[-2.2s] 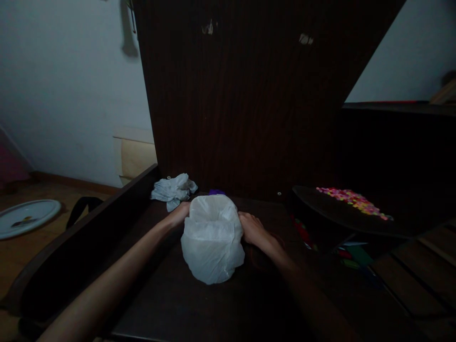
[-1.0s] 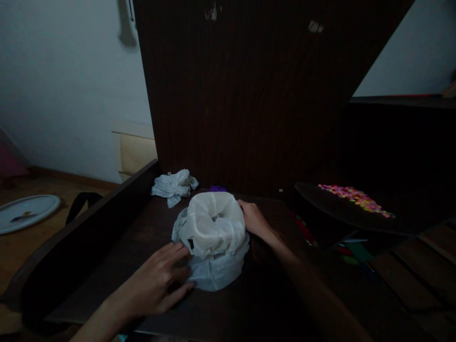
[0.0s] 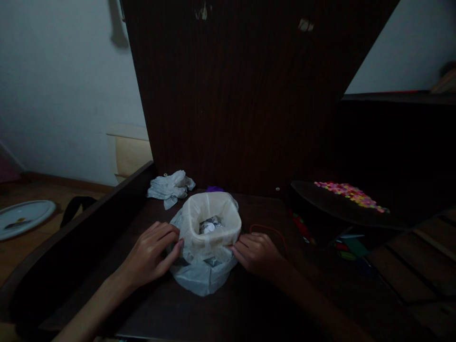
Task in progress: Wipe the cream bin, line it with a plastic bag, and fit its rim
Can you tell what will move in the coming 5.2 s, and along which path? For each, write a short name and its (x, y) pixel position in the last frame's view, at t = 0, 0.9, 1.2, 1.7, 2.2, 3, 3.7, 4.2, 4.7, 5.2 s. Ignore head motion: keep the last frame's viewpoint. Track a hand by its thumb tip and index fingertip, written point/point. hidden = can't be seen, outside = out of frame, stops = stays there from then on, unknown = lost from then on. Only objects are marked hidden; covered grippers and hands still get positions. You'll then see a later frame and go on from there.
left hand: (180, 241)/(179, 246) (196, 207)/(195, 207) (201, 210)/(199, 207) (192, 193)/(192, 185) (197, 194)/(201, 192) (209, 212)/(215, 214) (196, 219)/(202, 208) (198, 210)/(207, 199) (198, 213)/(209, 200) (200, 209)/(210, 196)
right hand: (233, 246)/(237, 253) (231, 242)/(234, 251) (220, 250)/(232, 255) (246, 219)/(245, 224) (232, 203)/(230, 203) (212, 250)/(222, 246) (222, 211)/(213, 200) (220, 209)/(213, 211) (216, 213)/(210, 215) (218, 205)/(211, 209)

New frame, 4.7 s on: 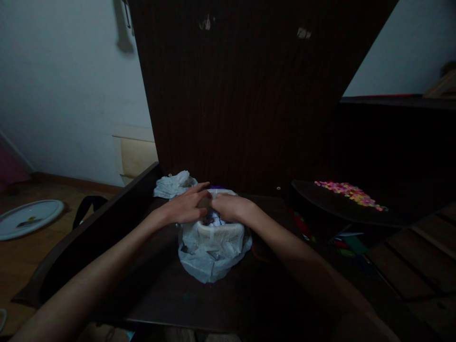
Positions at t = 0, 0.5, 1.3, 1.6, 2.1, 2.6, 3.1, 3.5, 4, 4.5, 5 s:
brown bin rim: (269, 245) (269, 245) (268, 239) (265, 207) (217, 207) stops
left hand: (203, 211)/(212, 199) (205, 207)/(213, 195) (205, 191)/(206, 193) (198, 186)/(201, 186) (194, 193)/(202, 189) (198, 209)/(206, 194) (204, 228)/(206, 192) (208, 226)/(207, 195) (208, 226)/(206, 195) (211, 229)/(207, 195) (212, 230)/(207, 196)
right hand: (219, 211)/(214, 213) (221, 203)/(214, 208) (276, 263)/(268, 227) (268, 231)/(268, 195) (227, 237)/(218, 189) (232, 236)/(225, 186) (239, 234)/(244, 228) (244, 226)/(250, 235) (245, 219)/(250, 228) (239, 222)/(236, 189) (233, 230)/(231, 192)

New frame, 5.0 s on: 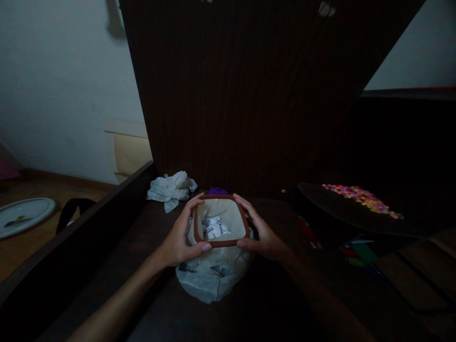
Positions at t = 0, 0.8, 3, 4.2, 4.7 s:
small cream bin: (218, 237) (218, 234) hidden (259, 194) (262, 193)
white plastic liner bag: (214, 250) (215, 242) hidden (258, 198) (261, 196)
brown bin rim: (221, 220) (220, 217) hidden (261, 185) (264, 183)
left hand: (211, 246)/(206, 203) (184, 257)/(194, 250) unknown
right hand: (237, 245)/(234, 198) (247, 248)/(243, 248) unknown

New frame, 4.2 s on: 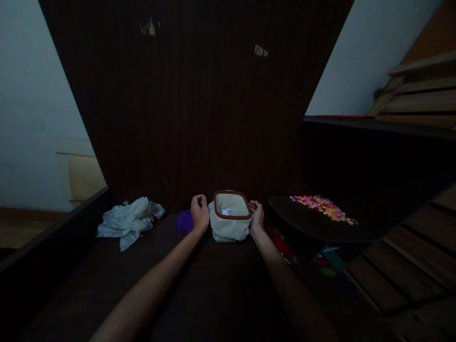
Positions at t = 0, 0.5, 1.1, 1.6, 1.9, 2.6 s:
left hand: (203, 196)/(204, 196) (229, 232)/(219, 208) (210, 231)/(200, 208) (166, 255)/(171, 236) (173, 293)/(182, 265) (170, 301)/(182, 266)

